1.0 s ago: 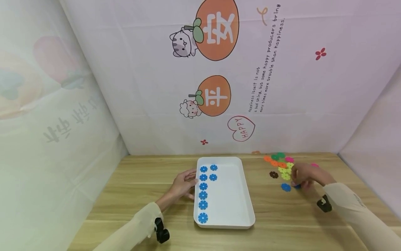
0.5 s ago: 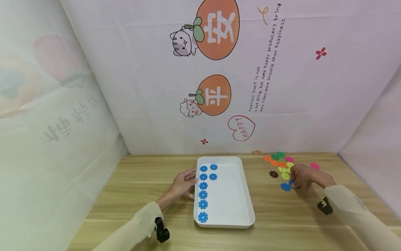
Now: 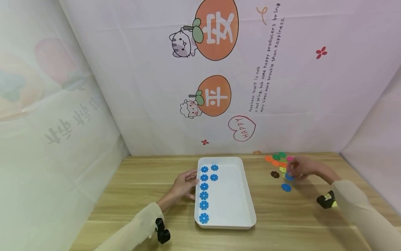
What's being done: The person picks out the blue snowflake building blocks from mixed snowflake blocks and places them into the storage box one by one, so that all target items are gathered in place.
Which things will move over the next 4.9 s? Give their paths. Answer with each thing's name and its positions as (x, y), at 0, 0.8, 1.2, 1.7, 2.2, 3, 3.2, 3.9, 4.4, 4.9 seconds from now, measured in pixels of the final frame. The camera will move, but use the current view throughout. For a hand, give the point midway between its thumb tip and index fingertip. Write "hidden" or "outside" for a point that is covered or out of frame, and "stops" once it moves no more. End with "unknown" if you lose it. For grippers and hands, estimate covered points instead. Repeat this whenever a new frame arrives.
blue snowflake block: (274, 176) (245, 164) (229, 170) (218, 184) stops

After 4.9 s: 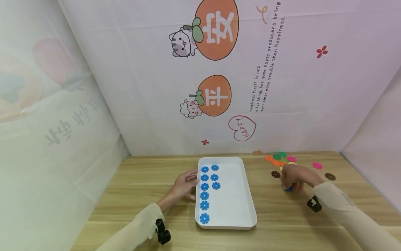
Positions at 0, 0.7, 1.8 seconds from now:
blue snowflake block: (288, 188) (262, 171) (220, 189)
right hand: (288, 184) (264, 171) (223, 184)

